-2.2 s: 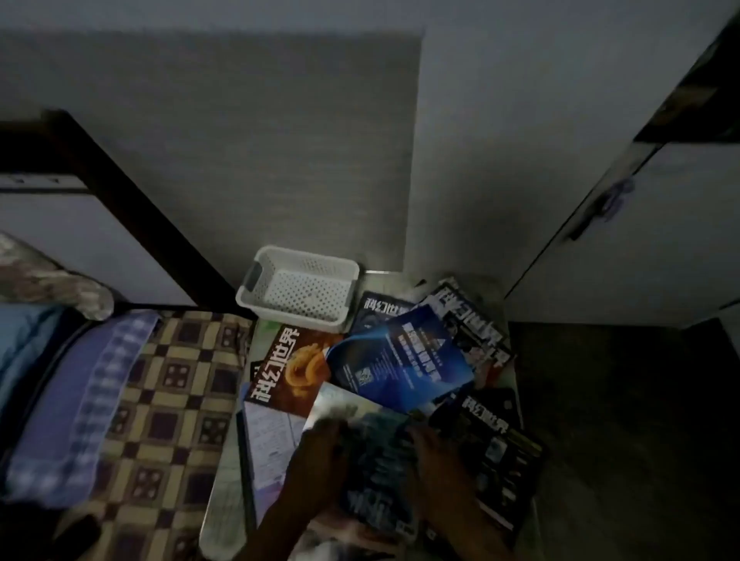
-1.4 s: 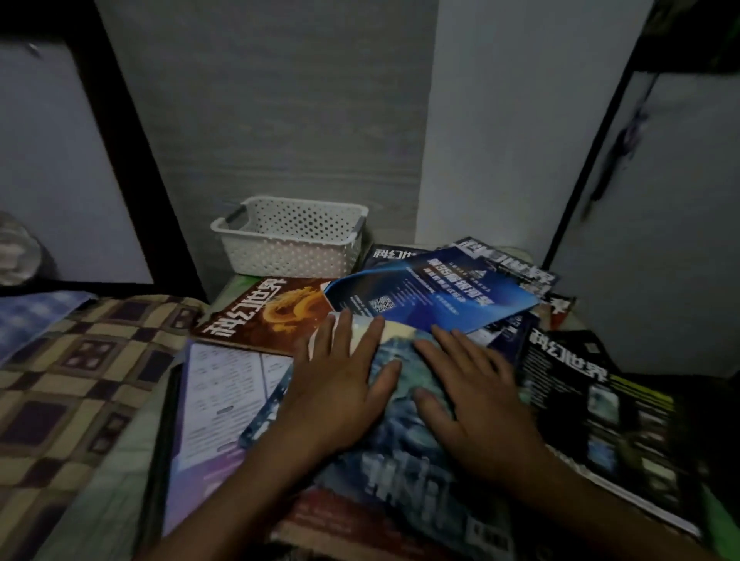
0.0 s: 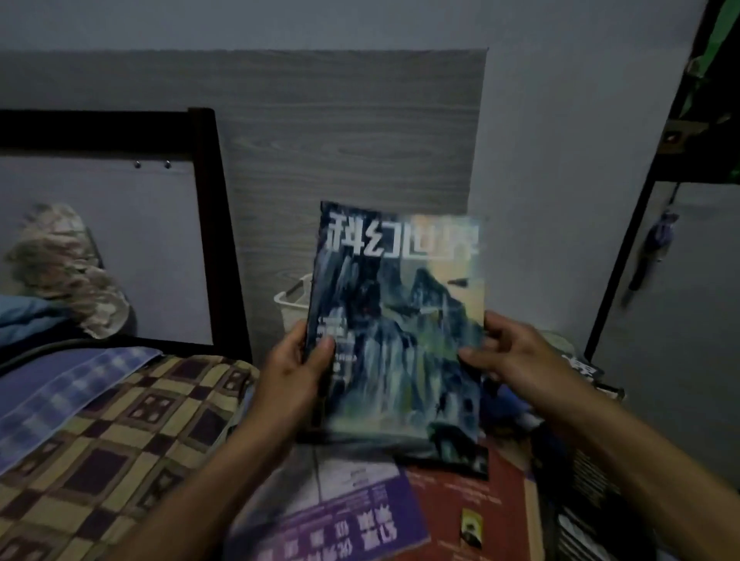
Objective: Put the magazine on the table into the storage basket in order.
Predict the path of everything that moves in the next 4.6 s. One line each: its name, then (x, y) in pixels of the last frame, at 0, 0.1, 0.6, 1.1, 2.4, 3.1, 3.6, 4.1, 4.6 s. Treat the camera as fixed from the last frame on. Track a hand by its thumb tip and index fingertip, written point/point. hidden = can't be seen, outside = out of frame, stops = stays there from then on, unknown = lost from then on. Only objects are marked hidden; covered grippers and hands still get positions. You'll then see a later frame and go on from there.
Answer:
magazine with teal mountain cover: (399, 330) (391, 255) (355, 259) (352, 266) (352, 266) hidden hidden hidden hidden
magazine with black cover and bright blue back: (503, 405) (503, 405) (503, 405) (448, 387) (409, 282) (358, 262) (349, 266) (349, 266) hidden
magazine with golden dragon cover: (325, 385) (325, 385) (325, 385) (325, 385) (325, 385) (325, 385) (325, 385) (345, 359) (361, 318)
left hand: (329, 333)/(339, 316) (324, 270)/(334, 256) (317, 261)/(315, 260) (346, 318)/(351, 306) (346, 318)/(351, 315) (314, 268)/(317, 265) (340, 326)/(344, 313) (345, 370)/(351, 420) (309, 337)/(317, 295)
right hand: (458, 350)/(446, 331) (447, 282)/(438, 268) (390, 269)/(386, 271) (464, 371)/(434, 344) (442, 293)/(437, 310) (392, 266)/(392, 267) (375, 395)/(378, 371) (405, 405)/(388, 392) (402, 325)/(407, 301)

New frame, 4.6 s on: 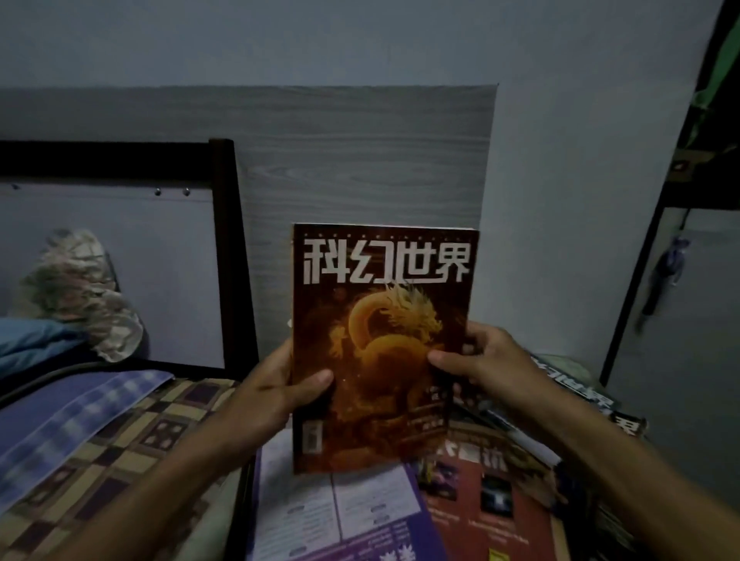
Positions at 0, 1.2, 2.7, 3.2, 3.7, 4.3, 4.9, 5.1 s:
magazine with golden dragon cover: (379, 347) (363, 297) (363, 297) (363, 297) (363, 297) hidden hidden hidden
magazine with grey cover and purple-white back: (338, 509) (338, 509) (369, 538) (352, 399) (359, 247) (373, 304) stops
magazine with blue light beam cover and red back: (486, 509) (486, 509) (486, 509) (486, 509) (486, 509) (486, 509) (456, 551) (453, 532)
left hand: (333, 370)/(340, 327) (315, 340)/(318, 328) (339, 488)/(326, 475) (288, 438)/(296, 408) (312, 275)/(315, 270) (331, 316)/(331, 308) (424, 458)/(429, 441) (429, 405)/(426, 391)
right hand: (424, 358)/(427, 332) (419, 331)/(406, 329) (433, 436)/(413, 481) (412, 404)/(406, 392) (401, 272)/(395, 268) (425, 323)/(422, 326) (539, 532)/(525, 496) (524, 515)/(518, 497)

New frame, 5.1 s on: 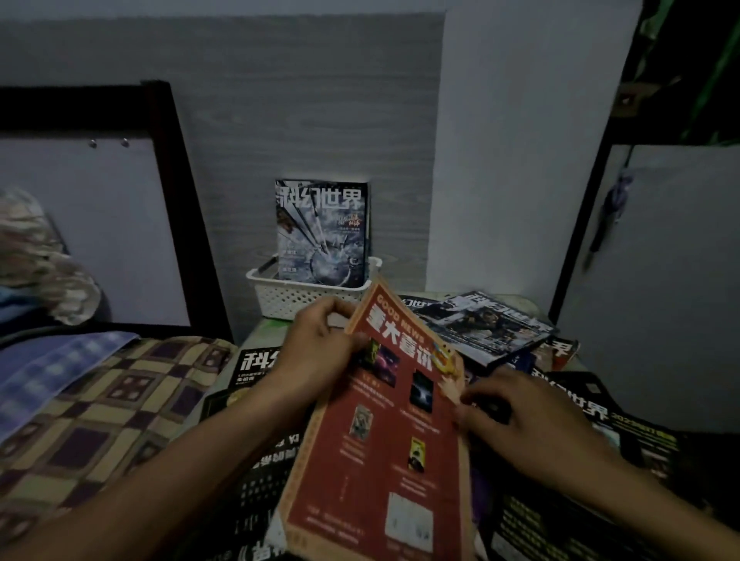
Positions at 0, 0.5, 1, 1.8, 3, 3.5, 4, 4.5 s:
magazine with blue light beam cover and red back: (387, 434) (394, 311) (335, 225) (319, 239) (318, 239) hidden hidden hidden
magazine with purple Wandering Earth cover: (486, 327) (486, 327) (486, 327) (486, 327) (442, 283) (347, 251) (303, 274) (309, 220)
left hand: (366, 329)/(362, 317) (322, 336)/(321, 301) (274, 251)/(272, 232) (281, 256)/(266, 244) (402, 327)/(429, 387) (314, 277)/(312, 249) (233, 310)/(245, 291) (267, 237)/(270, 239)
right hand: (443, 410)/(444, 401) (436, 293)/(418, 273) (383, 237)/(377, 214) (358, 254)/(361, 245) (535, 298)/(504, 295) (454, 302)/(444, 284) (364, 287)/(355, 275) (354, 229)/(351, 235)

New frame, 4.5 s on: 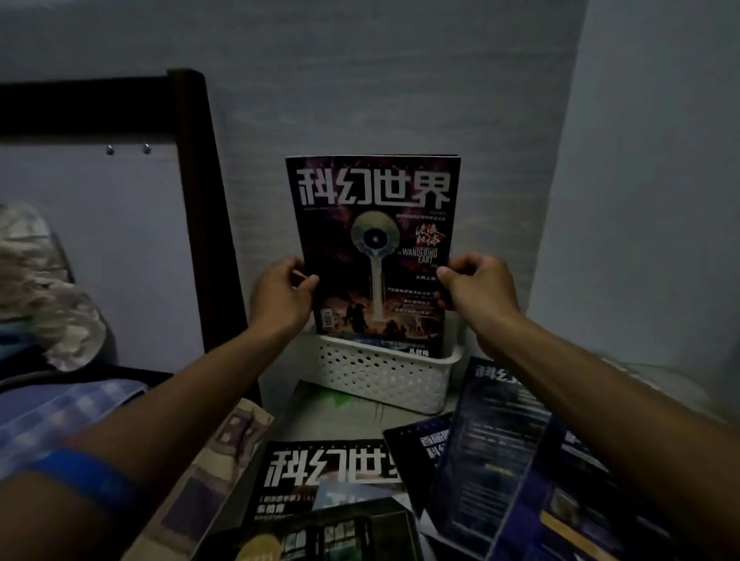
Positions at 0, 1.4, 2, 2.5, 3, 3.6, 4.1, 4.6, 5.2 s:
magazine with purple Wandering Earth cover: (376, 252) (428, 299) (428, 299) (428, 299) hidden hidden hidden hidden hidden
magazine with brown-red cover and purple QR code back: (590, 509) outside outside (513, 447) (405, 212) (385, 280) (397, 283) stops
magazine with planet and desert cover and navy back: (486, 457) (486, 457) (486, 457) (486, 457) (486, 457) (486, 457) (543, 473) (595, 495) (521, 494)
left hand: (313, 274)/(318, 276) outside outside/(546, 367) (364, 465)/(400, 448) (312, 236)/(315, 205) (331, 313)/(312, 286) (495, 489)/(473, 452) (562, 542)/(525, 497) (519, 520)/(517, 476)
right hand: (439, 268)/(436, 276) outside unknown

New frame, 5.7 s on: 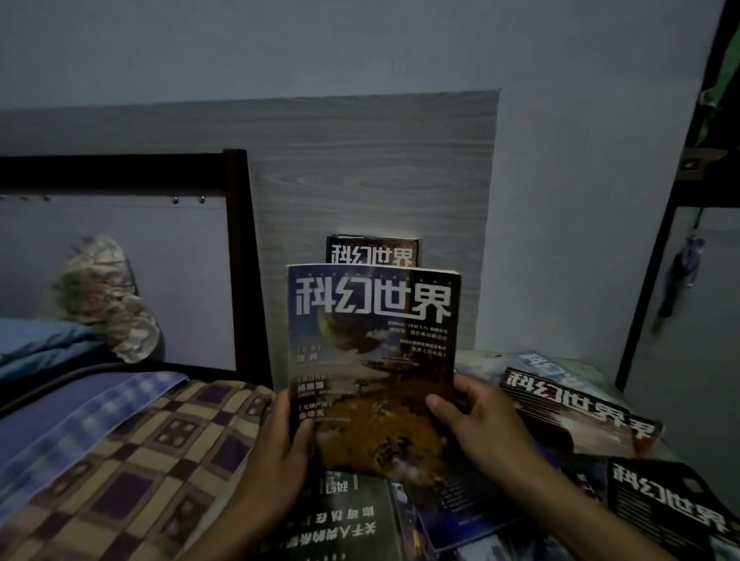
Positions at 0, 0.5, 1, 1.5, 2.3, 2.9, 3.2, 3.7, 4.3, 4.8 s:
magazine with planet and desert cover and navy back: (372, 370) (371, 241) (371, 293) (369, 293) (382, 284) (382, 284) (382, 284) hidden hidden hidden
magazine with orange robot cover and black-blue back: (468, 503) (468, 503) (468, 503) (468, 503) (465, 422) (397, 369) (363, 405) (363, 262) (366, 289) (362, 295)
left hand: (311, 409)/(308, 378) (318, 279)/(319, 270) (334, 319)/(330, 320) (350, 318)/(350, 313) (445, 369)/(468, 401) (327, 348)/(336, 320) (304, 391)/(307, 358) (308, 293)/(307, 271) (325, 309)/(328, 302) (333, 327)/(324, 313)
right hand: (426, 396)/(418, 390) (421, 254)/(422, 256) (406, 307)/(412, 311) (406, 322)/(406, 320) (462, 444)/(456, 375) (462, 378)/(457, 352) (433, 396)/(426, 371) (423, 267)/(420, 273) (407, 295)/(403, 300) (402, 326)/(398, 325)

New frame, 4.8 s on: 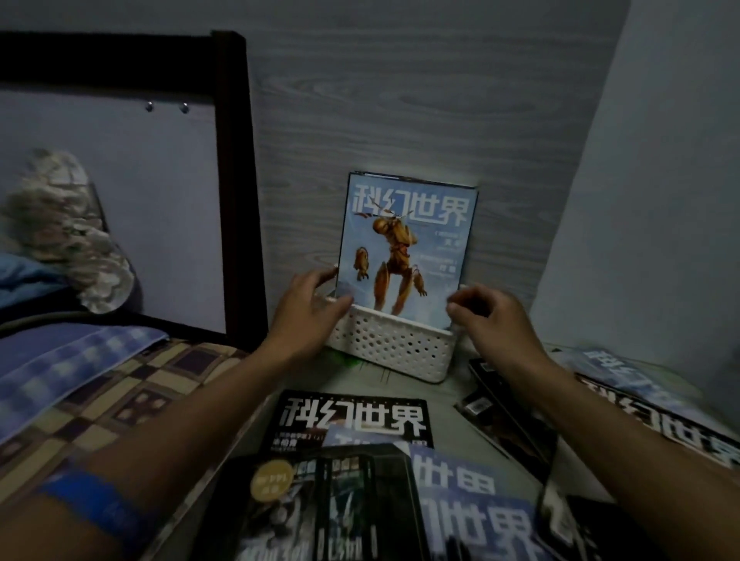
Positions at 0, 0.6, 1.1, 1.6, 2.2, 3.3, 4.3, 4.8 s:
magazine with orange robot cover and black-blue back: (402, 257) (426, 271) (426, 271) (426, 271) (426, 271) hidden hidden hidden
magazine with red-gold cover and dark green back: (312, 509) (317, 539) (341, 539) (451, 510) (466, 375) (395, 253) (427, 284) (427, 284)
magazine with industrial city cover: (486, 532) (486, 532) (486, 532) (486, 532) (486, 532) (486, 532) (486, 532) outside
left hand: (351, 297)/(340, 276) (267, 540)/(252, 493) outside/(310, 527) outside/(417, 516) (362, 417)/(385, 377) (343, 274)/(335, 253) outside/(375, 531) outside
right hand: (448, 305)/(443, 303) outside/(419, 560) outside outside/(548, 549) (581, 488)/(569, 451) (450, 277)/(452, 278) outside outside

